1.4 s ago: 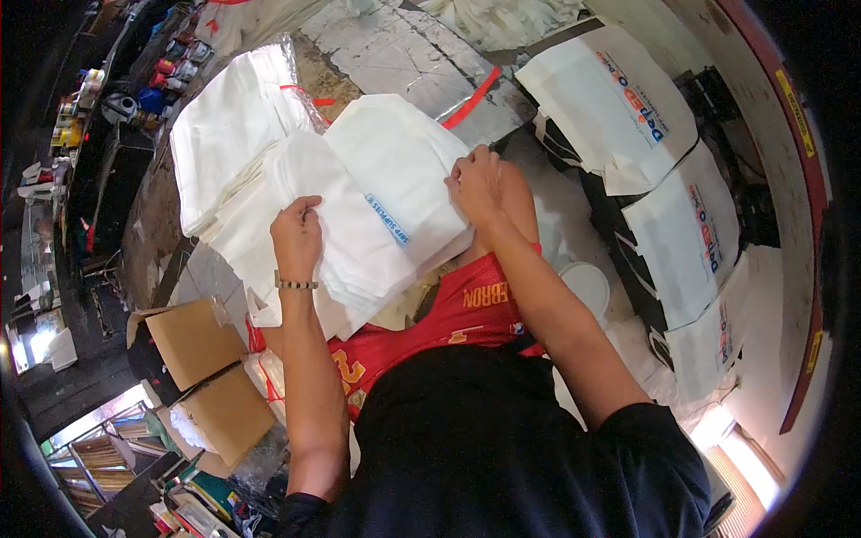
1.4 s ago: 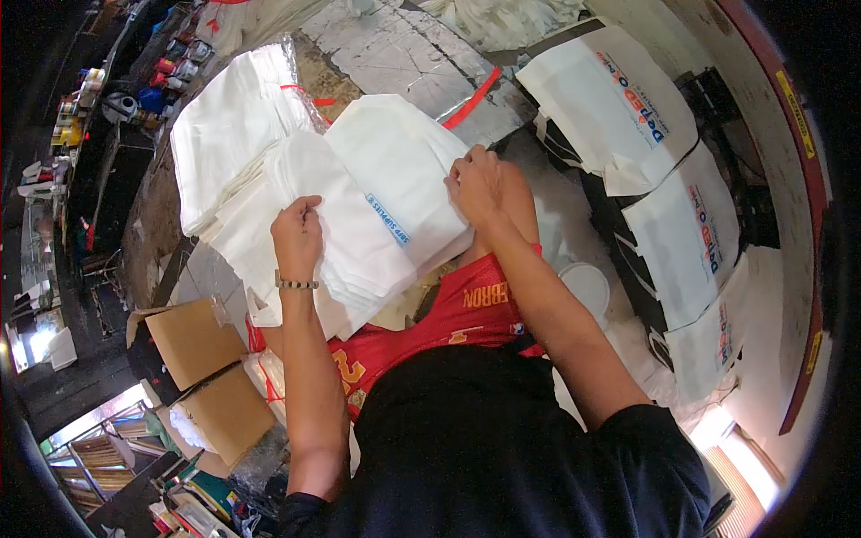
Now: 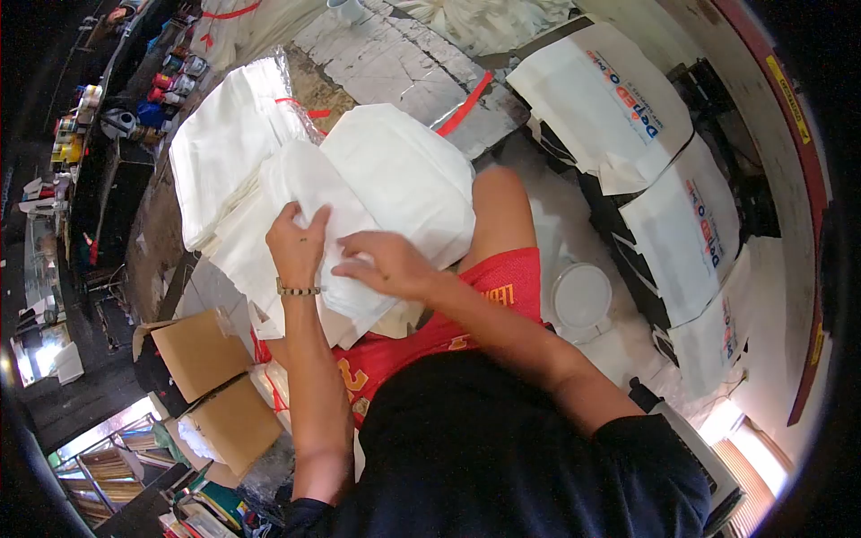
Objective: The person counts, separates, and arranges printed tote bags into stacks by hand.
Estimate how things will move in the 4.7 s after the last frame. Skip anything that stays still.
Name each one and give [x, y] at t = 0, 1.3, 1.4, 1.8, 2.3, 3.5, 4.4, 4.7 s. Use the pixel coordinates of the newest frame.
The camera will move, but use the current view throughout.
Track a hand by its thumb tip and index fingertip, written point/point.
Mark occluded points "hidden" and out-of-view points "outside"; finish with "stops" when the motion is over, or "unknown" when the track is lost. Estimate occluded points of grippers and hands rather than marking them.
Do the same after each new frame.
stack of white printed tote bags: [363, 213] [358, 221] [359, 220] [358, 222] [357, 229] [349, 221] stops
left hand: [314, 212]/[296, 205] [304, 224]/[306, 215] [314, 217]/[308, 211] [303, 225]/[291, 222] [304, 225]/[288, 213] [291, 219]/[280, 240] [293, 225]/[276, 212] [301, 219]/[295, 205]
right hand: [346, 262]/[348, 243] [421, 193]/[420, 186] [394, 214]/[394, 202] [415, 198]/[432, 182] [418, 212]/[419, 202] [393, 187]/[394, 181] [426, 186]/[433, 178] [333, 256]/[329, 233]

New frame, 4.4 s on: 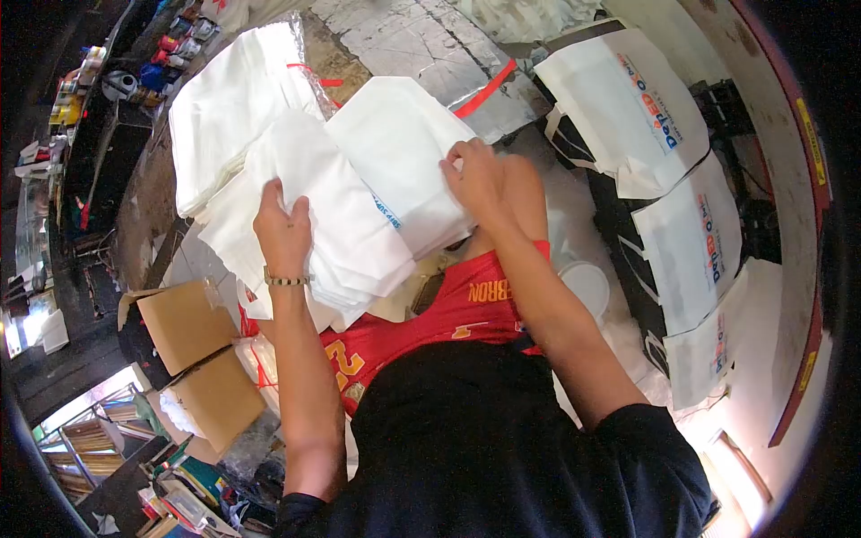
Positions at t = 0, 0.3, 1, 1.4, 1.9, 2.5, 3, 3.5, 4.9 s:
left hand: [299, 195]/[281, 180] [308, 189]/[303, 174] [303, 195]/[296, 196] [311, 187]/[299, 178] [309, 191]/[293, 173] [303, 194]/[292, 195] [303, 195]/[285, 190] [315, 187]/[299, 188] [308, 201]/[288, 194]
right hand: [443, 167]/[451, 159] [341, 231]/[338, 207] [443, 171]/[451, 163] [337, 237]/[331, 212] [463, 153]/[476, 139] [330, 241]/[332, 221] [447, 157]/[459, 151] [333, 225]/[333, 211] [443, 162]/[462, 149]

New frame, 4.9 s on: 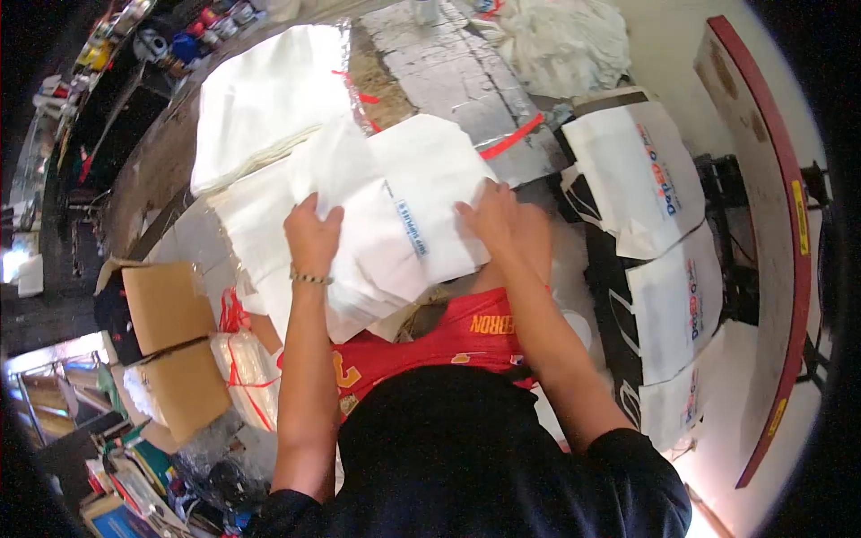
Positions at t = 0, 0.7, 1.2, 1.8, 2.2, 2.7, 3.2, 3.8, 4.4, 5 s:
left hand: [340, 210]/[319, 199] [348, 198]/[329, 194] [345, 206]/[325, 194] [346, 207]/[330, 197] [366, 197]/[337, 190] [348, 206]/[329, 194] [351, 205]/[323, 180] [343, 210]/[319, 181] [340, 217]/[318, 191] [354, 211]/[322, 189]
right hand: [467, 199]/[487, 190] [360, 238]/[360, 219] [461, 219]/[481, 201] [472, 214]/[481, 204] [387, 241]/[383, 226] [467, 209]/[484, 193] [359, 239]/[360, 223] [468, 213]/[487, 201] [481, 209]/[489, 203] [364, 269]/[358, 233]

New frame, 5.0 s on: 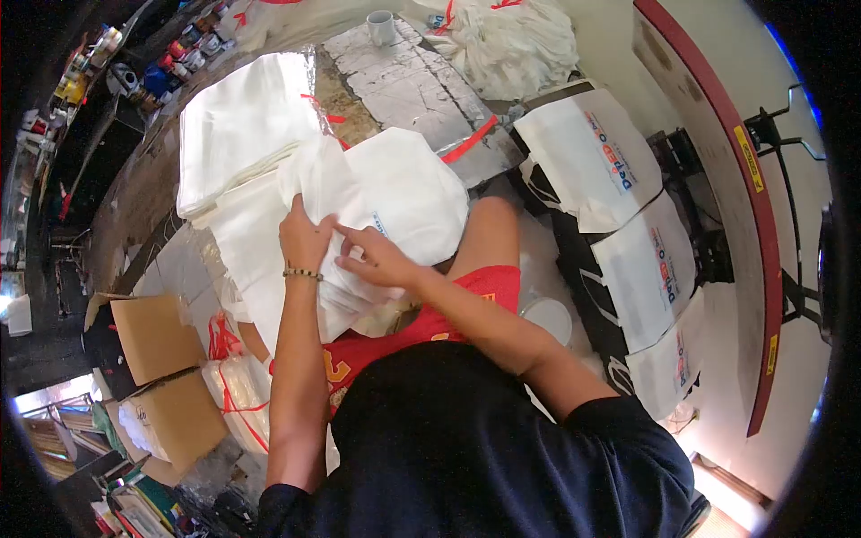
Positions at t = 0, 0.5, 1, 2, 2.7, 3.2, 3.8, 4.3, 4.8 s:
left hand: [332, 213]/[302, 197] [322, 219]/[293, 202] [325, 216]/[293, 196] [328, 213]/[298, 192] [334, 204]/[301, 188] [324, 213]/[294, 196] [333, 196]/[301, 179] [324, 211]/[293, 190] [322, 211]/[294, 191]
right hand: [345, 264]/[336, 232] [437, 209]/[441, 198] [389, 210]/[398, 192] [362, 225]/[366, 205] [350, 242]/[343, 215] [432, 213]/[448, 198] [339, 236]/[340, 214] [438, 204]/[453, 189] [437, 190]/[445, 192]

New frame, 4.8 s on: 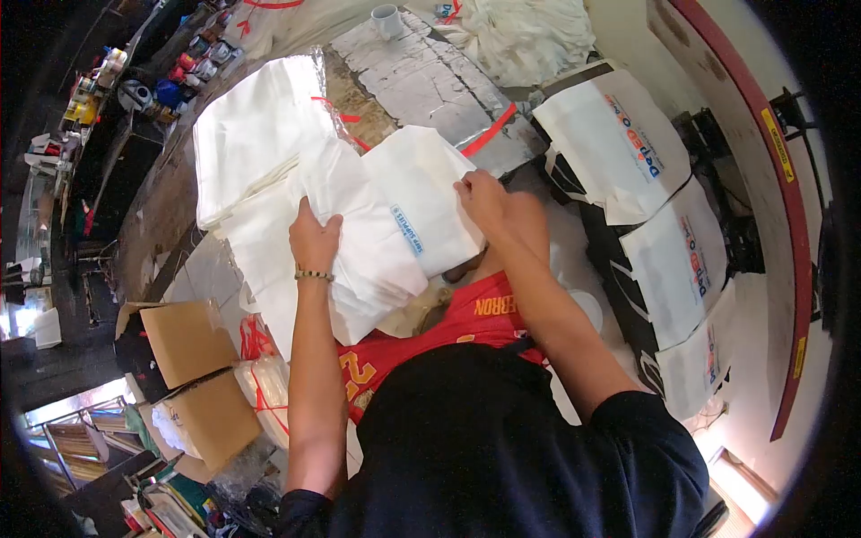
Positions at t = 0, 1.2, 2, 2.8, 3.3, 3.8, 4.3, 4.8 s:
right hand: [456, 187]/[465, 188] [437, 200]/[443, 193] [454, 210]/[473, 189] [457, 200]/[457, 181] [408, 223]/[414, 223] [400, 216]/[407, 195] [464, 204]/[470, 204] [417, 228]/[417, 221]

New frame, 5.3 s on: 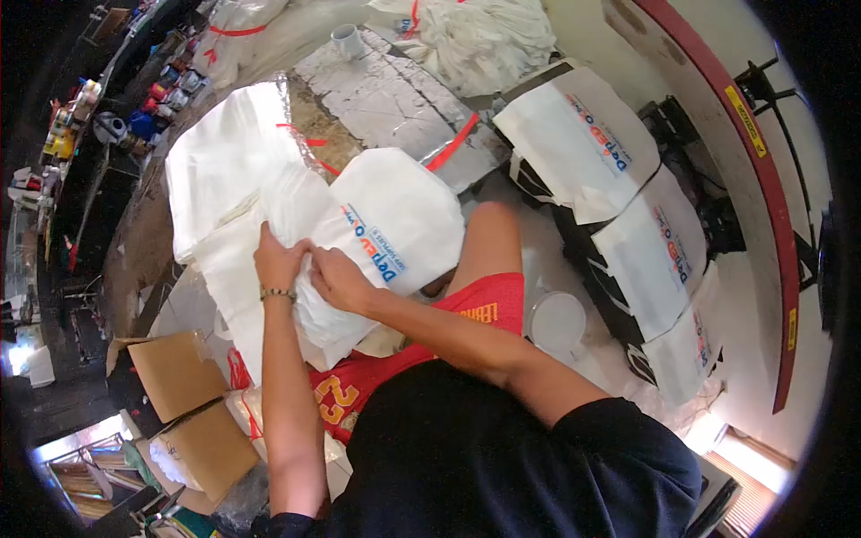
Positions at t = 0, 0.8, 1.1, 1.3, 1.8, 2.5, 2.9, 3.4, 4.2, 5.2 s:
right hand: [314, 273]/[316, 261] [406, 240]/[414, 233] [321, 277]/[317, 250] [321, 278]/[319, 255] [429, 230]/[447, 209] [321, 275]/[318, 260] [429, 224]/[448, 204] [430, 226]/[438, 218] [320, 263]/[331, 263] [319, 276]/[317, 268]

